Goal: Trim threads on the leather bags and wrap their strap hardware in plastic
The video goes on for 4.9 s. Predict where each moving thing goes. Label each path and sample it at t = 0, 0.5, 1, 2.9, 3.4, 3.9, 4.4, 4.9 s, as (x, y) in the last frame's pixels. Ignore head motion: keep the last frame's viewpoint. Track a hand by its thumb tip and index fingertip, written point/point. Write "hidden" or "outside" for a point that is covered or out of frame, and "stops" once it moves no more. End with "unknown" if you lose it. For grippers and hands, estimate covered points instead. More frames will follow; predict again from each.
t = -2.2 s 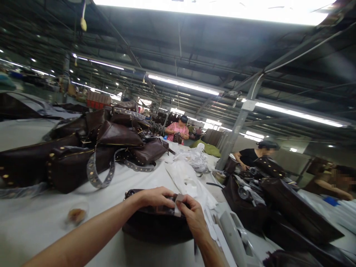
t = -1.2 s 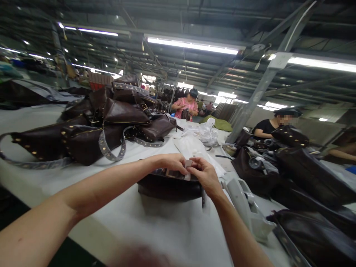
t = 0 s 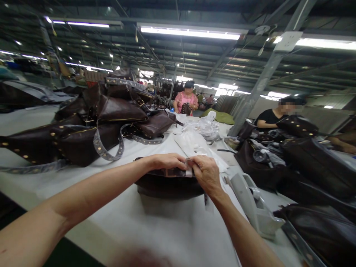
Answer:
dark brown studded leather bag: (170, 182) (169, 183) (168, 184) (168, 181) (169, 181) (164, 182) stops
small piece of clear tape: hidden hidden hidden (281, 219) (214, 187) (184, 174) stops
right hand: (191, 160)/(188, 164) (191, 161)/(188, 165) (192, 172)/(186, 170) (279, 219)/(290, 229) (221, 189)/(219, 195) (184, 173)/(185, 181) (183, 174)/(185, 180) (186, 173)/(188, 176)

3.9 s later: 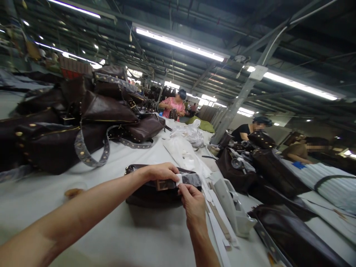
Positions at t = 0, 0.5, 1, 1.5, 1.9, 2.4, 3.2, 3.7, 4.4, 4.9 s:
left hand: (179, 182)/(177, 183) (181, 179)/(176, 181) (182, 178)/(177, 181) (183, 178)/(176, 181) (179, 177)/(174, 181) (180, 180)/(176, 183) (182, 177)/(177, 180) (183, 176)/(179, 177) (185, 179)/(179, 182) (183, 176)/(177, 178)

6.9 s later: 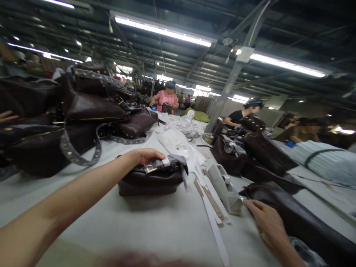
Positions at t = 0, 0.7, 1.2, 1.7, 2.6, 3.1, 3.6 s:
dark brown studded leather bag: (150, 179) (146, 182) (146, 182) (146, 181) (143, 182) (148, 186) (147, 183)
small piece of clear tape: (243, 199) (165, 166) (165, 169) (166, 165) (164, 166) hidden hidden
left hand: (166, 160)/(165, 161) (166, 161)/(164, 163) (168, 167)/(165, 167) (168, 164)/(165, 165) (167, 167)/(165, 166) (138, 179)/(145, 156) (129, 172)/(127, 152)
right hand: (241, 196)/(240, 202) (164, 165)/(164, 170) (164, 171)/(167, 174) (165, 167)/(170, 177) (162, 171)/(166, 176) (178, 173)/(176, 172) (163, 166)/(162, 159)

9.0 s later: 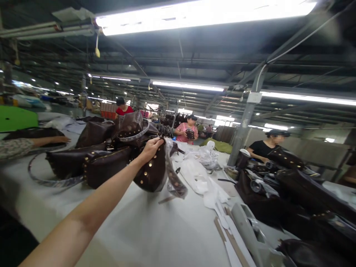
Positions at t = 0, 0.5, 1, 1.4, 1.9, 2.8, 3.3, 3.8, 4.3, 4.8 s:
dark brown studded leather bag: (152, 168) (152, 183) (151, 203) (150, 206) (145, 214) (144, 212) (157, 207) (156, 208) (163, 214) (161, 219)

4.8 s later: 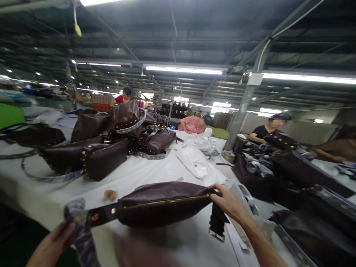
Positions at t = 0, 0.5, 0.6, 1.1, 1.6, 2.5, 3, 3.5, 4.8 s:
dark brown studded leather bag: (164, 204) (180, 190) (188, 179) (190, 175) (185, 178) (185, 175) (185, 175) (185, 175) (185, 179)
small translucent plastic wrap piece: hidden hidden hidden hidden hidden hidden (207, 163) (200, 193) (176, 230)
right hand: (212, 195)/(208, 191) (227, 208)/(223, 196) (227, 203)/(225, 192) (204, 221)/(191, 209) (204, 218)/(199, 218) (202, 167)/(198, 165) (209, 158)/(211, 161) (199, 188)/(202, 195) (197, 227)/(193, 214)

